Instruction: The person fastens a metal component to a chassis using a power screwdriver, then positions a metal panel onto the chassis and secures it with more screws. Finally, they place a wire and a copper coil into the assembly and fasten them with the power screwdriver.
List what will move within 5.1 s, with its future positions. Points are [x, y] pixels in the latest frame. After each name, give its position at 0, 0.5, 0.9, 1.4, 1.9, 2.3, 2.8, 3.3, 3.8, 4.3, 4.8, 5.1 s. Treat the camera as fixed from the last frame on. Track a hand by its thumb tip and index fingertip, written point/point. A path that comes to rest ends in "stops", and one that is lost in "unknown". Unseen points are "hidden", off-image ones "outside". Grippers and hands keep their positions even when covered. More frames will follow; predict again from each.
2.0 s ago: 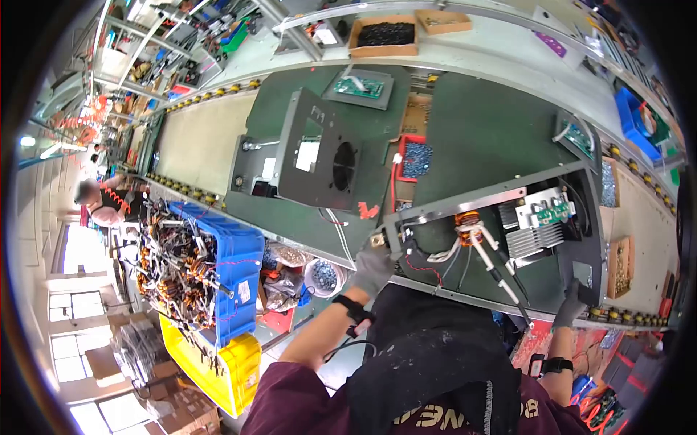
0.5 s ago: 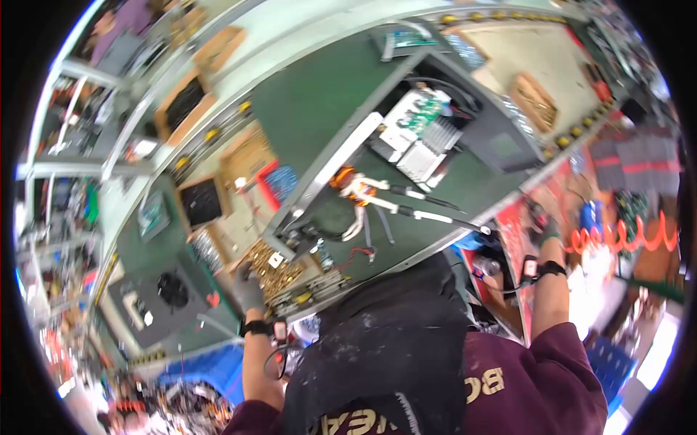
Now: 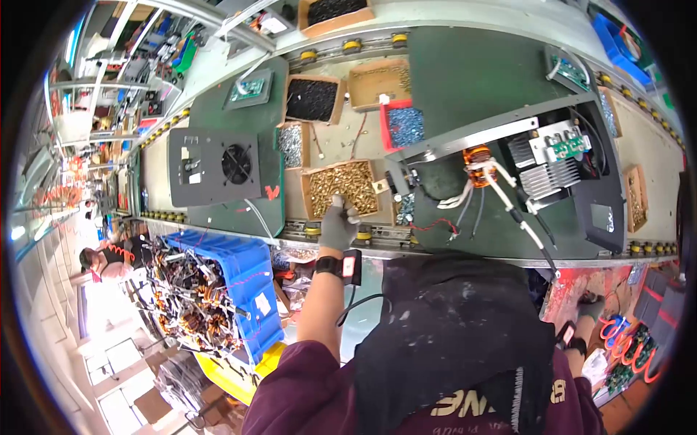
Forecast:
red pneumatic screwdriver: [589, 301] [662, 314] hidden [652, 253] [667, 235] [633, 183] [638, 165] [618, 135] [598, 126] [602, 134] [640, 247] [645, 259]
long silver metal strip: [481, 137] [481, 137] [481, 137] [481, 137] [481, 137] [481, 137] [492, 169] [486, 160] [483, 164] stops
left hand: [335, 195]/[341, 202] [407, 204]/[403, 200] [404, 206]/[396, 206] [504, 217]/[507, 214] [562, 189]/[558, 201] [544, 165]/[552, 208] [470, 156]/[476, 167] [465, 158]/[470, 183] [465, 160]/[470, 183] [490, 199]/[499, 197] [535, 186]/[537, 210] [560, 203]/[542, 238]

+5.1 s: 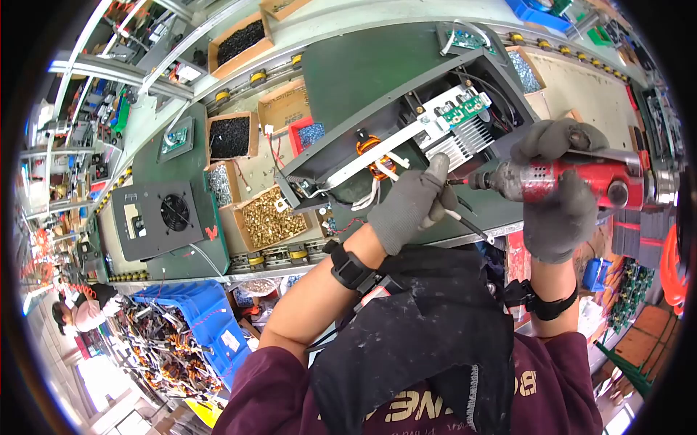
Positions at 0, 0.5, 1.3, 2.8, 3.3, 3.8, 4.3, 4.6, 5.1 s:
red pneumatic screwdriver: [564, 182] [544, 146] [527, 64] [570, 177] [594, 209] [581, 211] [621, 194] [611, 137] [568, 96]
short white and black coil lead: [461, 201] [450, 199] [446, 128] [463, 145] [463, 145] [463, 145] [463, 145] hidden hidden
long white and black coil lead: [452, 214] [452, 214] [452, 214] [452, 214] [452, 214] [467, 225] [490, 195] [471, 123] [429, 146]
left hand: [452, 164]/[448, 207] [439, 202]/[440, 186] [437, 136]/[428, 140] [450, 142]/[462, 155] [477, 153]/[489, 176] [476, 229]/[475, 213] [495, 204]/[500, 193] [481, 119]/[484, 120] [469, 114]/[463, 101]
right hand: [572, 181]/[568, 129] [543, 124]/[531, 124] [510, 55]/[503, 35] [582, 184]/[589, 126] [603, 214]/[614, 158] [590, 198]/[587, 175] [644, 193]/[644, 166] [634, 138]/[627, 106] [546, 84]/[561, 61]

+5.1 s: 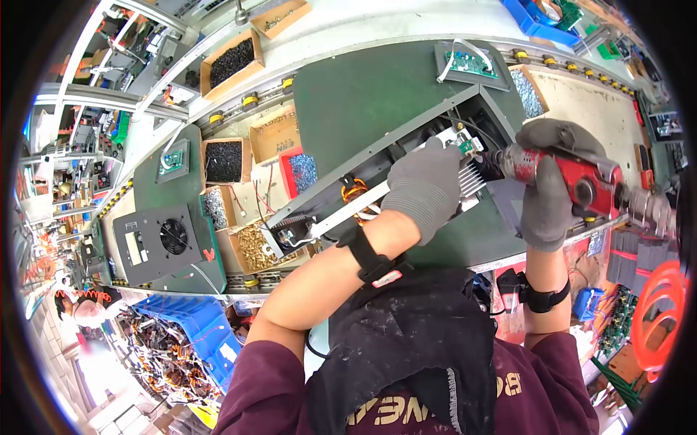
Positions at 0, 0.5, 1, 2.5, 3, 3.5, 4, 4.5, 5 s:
red pneumatic screwdriver: [561, 177] [538, 122] [525, 128] [547, 342] [525, 368] [509, 367] [219, 399] [251, 411] [274, 383]
long white and black coil lead: [409, 201] [371, 217] [379, 221] [391, 220] stops
left hand: [452, 171]/[448, 154] [440, 202]/[442, 178] [438, 206]/[441, 191] [282, 134]/[285, 130] [288, 136]/[290, 135] [235, 143]/[250, 144] [249, 219]/[272, 251] [284, 238]/[310, 263] [285, 222]/[315, 256]
right hand: [538, 158]/[562, 131] [508, 110]/[517, 83] [486, 118]/[490, 102] [539, 328]/[541, 332] [523, 347]/[531, 345] [497, 350]/[550, 314] outside/[213, 429] [239, 432]/[260, 404] [269, 420]/[283, 365]

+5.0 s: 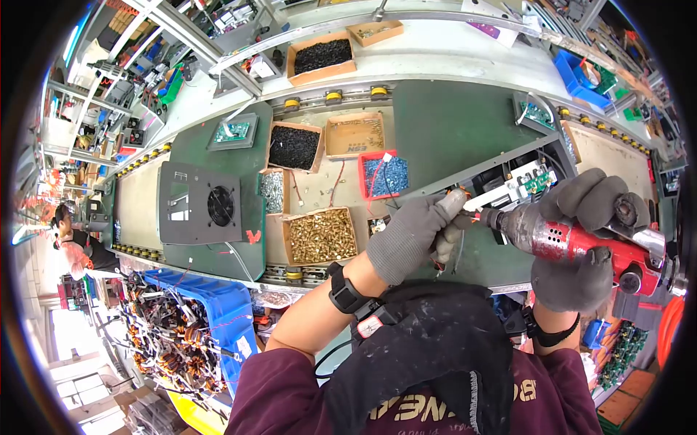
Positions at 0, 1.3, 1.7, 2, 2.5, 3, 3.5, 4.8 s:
red pneumatic screwdriver: [577, 245] [594, 239] [544, 236] [524, 233] [497, 204] [489, 201] [470, 202] hidden
red wire with white connector: [376, 177] [409, 253] [442, 322] [442, 323] [437, 304] [435, 299] [439, 297] [438, 244]
left hand: [454, 187]/[462, 226] [333, 232]/[334, 200] [439, 262]/[445, 267] [432, 258]/[440, 268] [442, 261]/[441, 259] [436, 250]/[440, 253] [437, 247]/[443, 252] [415, 235]/[401, 182]
right hand: [598, 256]/[609, 197] [628, 252]/[623, 199] [559, 237]/[567, 183] [532, 229]/[538, 180] [483, 196]/[493, 161] [469, 196]/[479, 162] [441, 201]/[447, 175] [559, 273]/[566, 261]

